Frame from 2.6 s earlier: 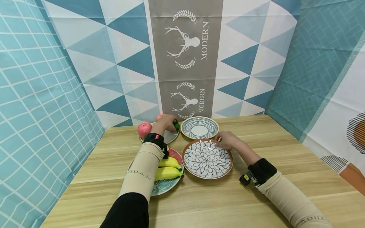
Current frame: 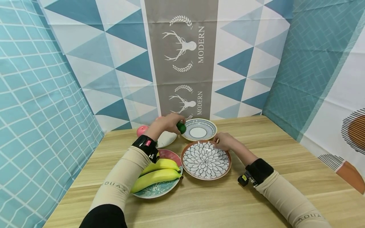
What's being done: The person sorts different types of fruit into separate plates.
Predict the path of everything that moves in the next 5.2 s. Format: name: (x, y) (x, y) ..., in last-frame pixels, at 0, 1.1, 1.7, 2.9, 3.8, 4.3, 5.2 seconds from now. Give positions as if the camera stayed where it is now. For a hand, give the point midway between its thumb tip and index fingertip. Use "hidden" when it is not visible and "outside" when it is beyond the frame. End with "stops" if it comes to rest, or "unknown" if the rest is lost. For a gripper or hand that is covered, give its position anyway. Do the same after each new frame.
green lime: (181, 127) (203, 137) (208, 149) (213, 157) (211, 155) stops
left hand: (179, 130) (202, 142) (207, 153) (212, 161) (199, 149) (188, 141) (165, 139)

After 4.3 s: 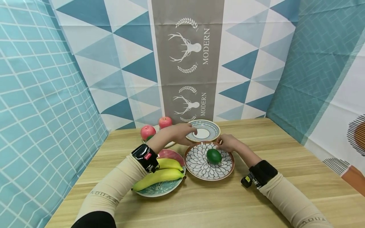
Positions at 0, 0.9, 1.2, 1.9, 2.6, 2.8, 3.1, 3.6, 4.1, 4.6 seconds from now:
green lime: (149, 138) (149, 138) (149, 138) (149, 138) (152, 143) (152, 143) (153, 143) (155, 142) (166, 137) (176, 136)
left hand: (192, 141) (169, 139) (165, 139) (160, 140) (156, 143) (156, 144) (155, 145) (156, 144) (163, 140) (171, 140)

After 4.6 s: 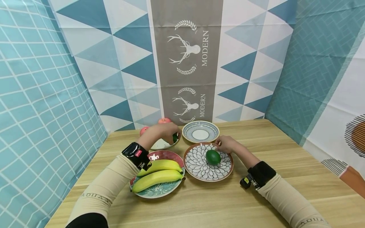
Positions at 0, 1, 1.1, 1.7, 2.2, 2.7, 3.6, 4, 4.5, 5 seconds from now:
green lime: (175, 137) (193, 146) (195, 148) (197, 156) (200, 161) (200, 163) (196, 160) stops
left hand: (170, 141) (191, 152) (193, 154) (195, 162) (196, 167) (196, 169) (192, 158) (186, 145) (182, 132) (179, 122)

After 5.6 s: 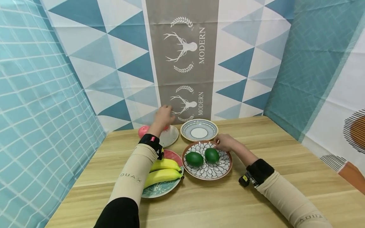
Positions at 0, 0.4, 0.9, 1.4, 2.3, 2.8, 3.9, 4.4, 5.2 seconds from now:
red apple: (166, 127) (166, 127) (166, 127) (166, 127) (174, 120) (175, 121) (172, 124) (162, 124) (163, 124)
left hand: (169, 113) (170, 113) (167, 114) (165, 119) (166, 122) (168, 124) (168, 127) stops
right hand: (212, 148) (212, 148) (212, 148) (212, 148) (212, 148) (212, 148) (212, 148) (215, 135) (215, 118)

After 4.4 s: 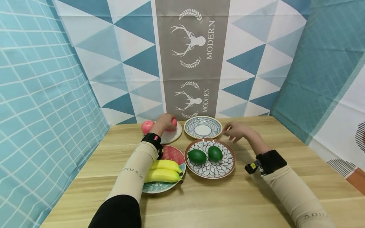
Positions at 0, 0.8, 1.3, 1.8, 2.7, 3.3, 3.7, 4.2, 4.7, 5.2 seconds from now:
red apple: (173, 124) (173, 124) (173, 124) (173, 123) (173, 124) (174, 124) (179, 118) (195, 117) (206, 123) (210, 128)
left hand: (171, 124) (172, 124) (172, 125) (171, 125) (171, 126) (173, 126) (178, 121) (193, 119) (207, 125) (211, 127)
right hand: (220, 133) (220, 116) (219, 123) (215, 126) (218, 130) stops

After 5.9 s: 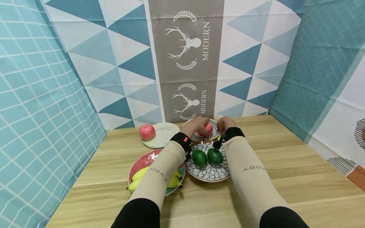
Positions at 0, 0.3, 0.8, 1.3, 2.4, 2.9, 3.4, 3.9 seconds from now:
red apple: (147, 132) (147, 132) (147, 132) (147, 132) (147, 132) (150, 136) (150, 135) (155, 131)
left hand: (207, 128) (202, 126) (187, 120) (170, 114) (152, 128) (150, 134) (151, 133) (156, 129)

